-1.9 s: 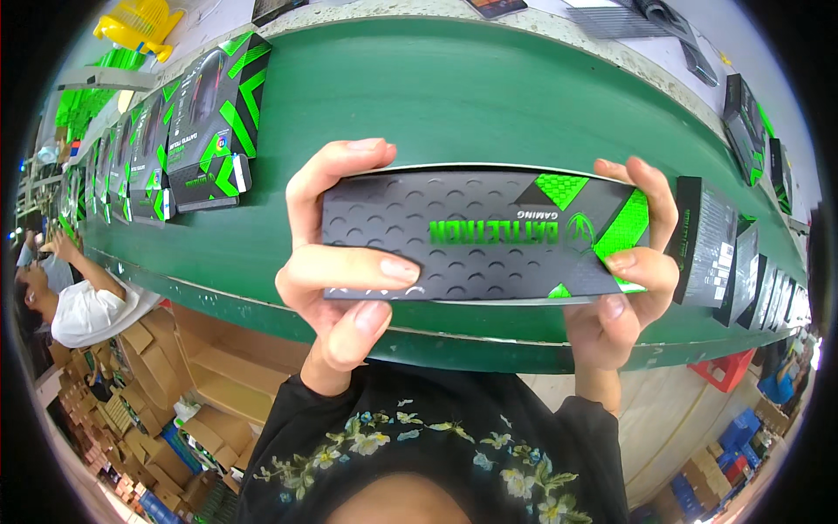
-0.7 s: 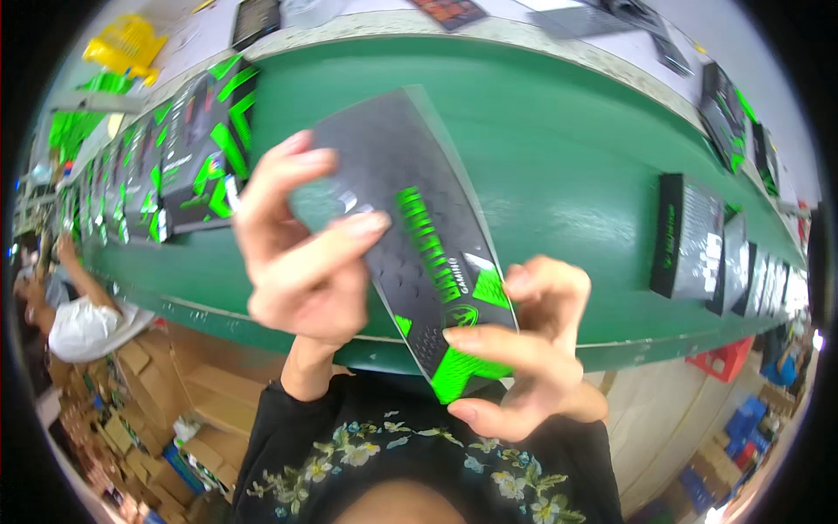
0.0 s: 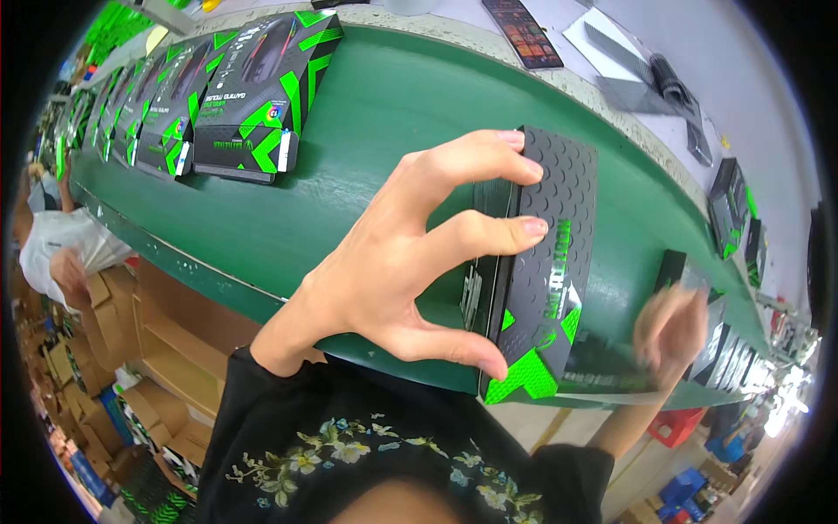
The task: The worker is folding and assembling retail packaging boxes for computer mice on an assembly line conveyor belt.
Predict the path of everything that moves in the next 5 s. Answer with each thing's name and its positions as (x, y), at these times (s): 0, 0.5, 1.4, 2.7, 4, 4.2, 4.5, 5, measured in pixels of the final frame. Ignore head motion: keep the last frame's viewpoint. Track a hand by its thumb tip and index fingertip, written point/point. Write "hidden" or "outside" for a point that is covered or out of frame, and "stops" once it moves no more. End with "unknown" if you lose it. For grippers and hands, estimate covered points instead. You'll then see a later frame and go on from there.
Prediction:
black and green mouse box: (537, 265) (534, 272) (554, 300) (550, 284) (509, 289) stops
left hand: (492, 379)/(541, 230) (485, 379)/(546, 236) (500, 362)/(563, 255) (483, 427)/(547, 172) (528, 130)/(560, 166) (532, 140)/(562, 171) (537, 150)/(565, 177) (544, 200)/(543, 119)
right hand: (680, 319)/(652, 310) (490, 312)/(474, 260) (554, 149)/(530, 175) (651, 252)/(593, 201) (556, 203)/(534, 166) (549, 205)/(535, 166) (557, 206)/(533, 170) (555, 198)/(532, 158)

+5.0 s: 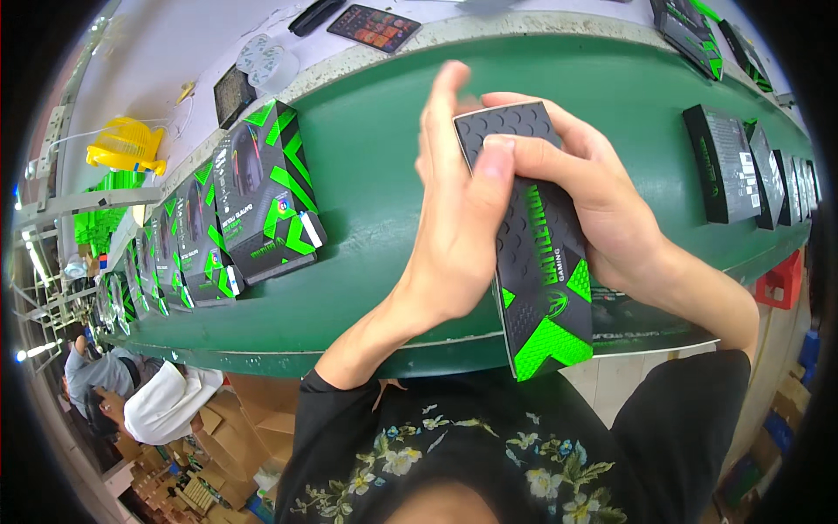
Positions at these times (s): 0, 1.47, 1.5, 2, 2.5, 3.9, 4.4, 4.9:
black and green mouse box: (530, 242) (515, 233) (511, 234) (511, 222) (370, 259) (693, 159) (657, 170) (689, 166)
black and green mouse box: (266, 194) (266, 194) (266, 194) (266, 194) (266, 194) (268, 191) (276, 185) (282, 186)
left hand: (496, 150)/(465, 82) (552, 354)/(510, 171) (551, 353)/(506, 172) (589, 359)/(580, 288) (493, 349)/(432, 236) (275, 246)/(233, 219) (276, 246)/(234, 218) (323, 261)/(260, 215)
right hand: (507, 141)/(481, 119) (537, 340)/(537, 203) (533, 339)/(534, 204) (639, 371)/(600, 184) (503, 200)/(496, 80) (629, 179)/(656, 119) (655, 181)/(699, 139) (670, 158)/(658, 118)

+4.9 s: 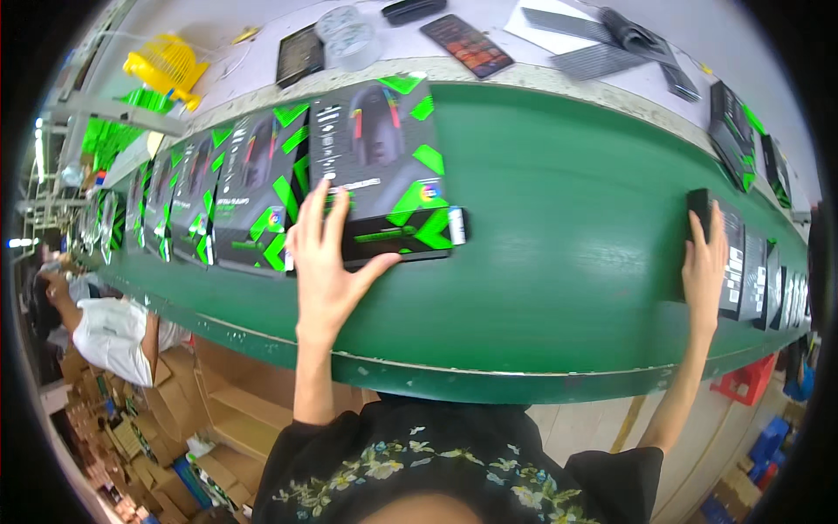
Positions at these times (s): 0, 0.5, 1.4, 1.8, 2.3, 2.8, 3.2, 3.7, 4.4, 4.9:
black and green mouse box: (380, 168) (409, 198) (413, 205) (422, 206) (422, 208) (443, 199) (448, 201) (480, 225) (465, 238) (447, 247)
white tape backing strip: (456, 225) (470, 274) (462, 276) (319, 380) hidden hidden hidden hidden hidden hidden
white tape backing strip: hidden (335, 266) (355, 288) (358, 290) (355, 298) hidden hidden hidden hidden hidden
left hand: (391, 259)/(344, 188) (358, 277)/(327, 223) (349, 273)/(345, 268) (347, 273)/(347, 266) (331, 293)/(333, 291) (239, 360)/(236, 347) (376, 288)/(405, 262) (287, 243)/(340, 155) (309, 244)/(333, 265) (328, 264)/(344, 268)
right hand: (696, 244)/(697, 212) (498, 250)/(491, 242) (515, 266)/(516, 255) (361, 427)/(338, 414) (531, 313)/(520, 294) (549, 275)/(529, 234) (554, 281)/(517, 237) (569, 237)/(558, 205) (598, 232)/(564, 205) (557, 285)/(526, 179)

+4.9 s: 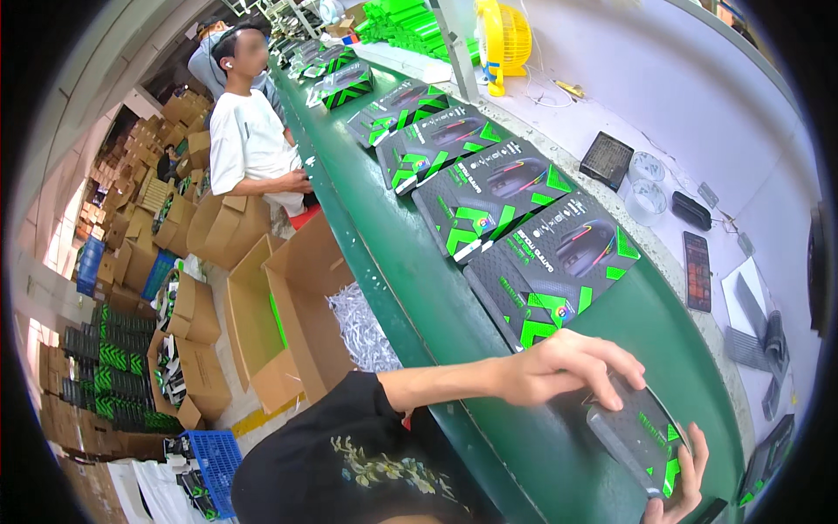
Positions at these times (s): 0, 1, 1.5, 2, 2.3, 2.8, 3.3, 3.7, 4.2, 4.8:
black and green mouse box: (635, 439) (633, 434) (635, 438) (635, 443) (638, 439) (636, 442) (640, 433) (643, 428) (640, 430) (574, 460)
left hand: (592, 391)/(606, 410) (587, 432)/(614, 405) (590, 444)/(630, 407) (586, 440)/(616, 419) (599, 434)/(621, 417) (604, 427)/(628, 423) (600, 418)/(618, 428) (593, 419)/(613, 422) (604, 411)/(646, 394) (625, 397)/(635, 402)
right hand: (657, 496)/(684, 439) (640, 494)/(675, 456) (640, 496)/(656, 477) (650, 517)/(687, 467) (664, 512)/(696, 454) (656, 517)/(690, 464) (663, 499)/(689, 445) (665, 492)/(689, 439) (665, 492)/(692, 439) (611, 502)/(643, 458)

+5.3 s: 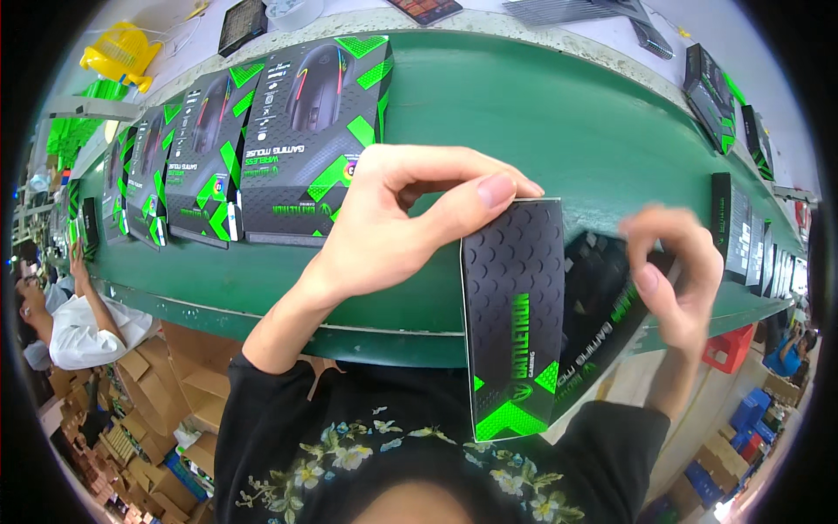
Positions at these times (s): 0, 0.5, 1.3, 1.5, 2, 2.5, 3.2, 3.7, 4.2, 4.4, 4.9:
black and green mouse box: (517, 318) (550, 326) (533, 327) (539, 325) (543, 325) (566, 355) (539, 319) (548, 315) (613, 175) stops
black and green mouse box: (314, 138) (314, 138) (314, 138) (314, 138) (314, 138) (314, 138) (314, 138) (314, 138) (333, 133) (336, 139) (371, 163)
white tape backing strip: hidden hidden (375, 213) (375, 213) (375, 213) (375, 213) (375, 213) (375, 213) (375, 213) (375, 213) (433, 248)
left hand: (500, 184)/(519, 199) (509, 238)/(545, 165) (504, 213)/(538, 195) (514, 210)/(554, 192) (525, 222)/(561, 211) (556, 348)/(534, 178) (537, 416)/(583, 365) (521, 392)/(565, 277) (309, 207)/(284, 151) (275, 208)/(253, 166) (285, 235)/(282, 229)
right hand: (638, 278)/(628, 227) (532, 303)/(517, 253) (524, 250)/(529, 186) (533, 248)/(517, 192) (544, 254)/(516, 192) (517, 239)/(489, 213) (501, 468)/(590, 323) (539, 433)/(653, 356) (743, 199)/(749, 176) (506, 199)/(498, 153) (465, 237)/(470, 229)

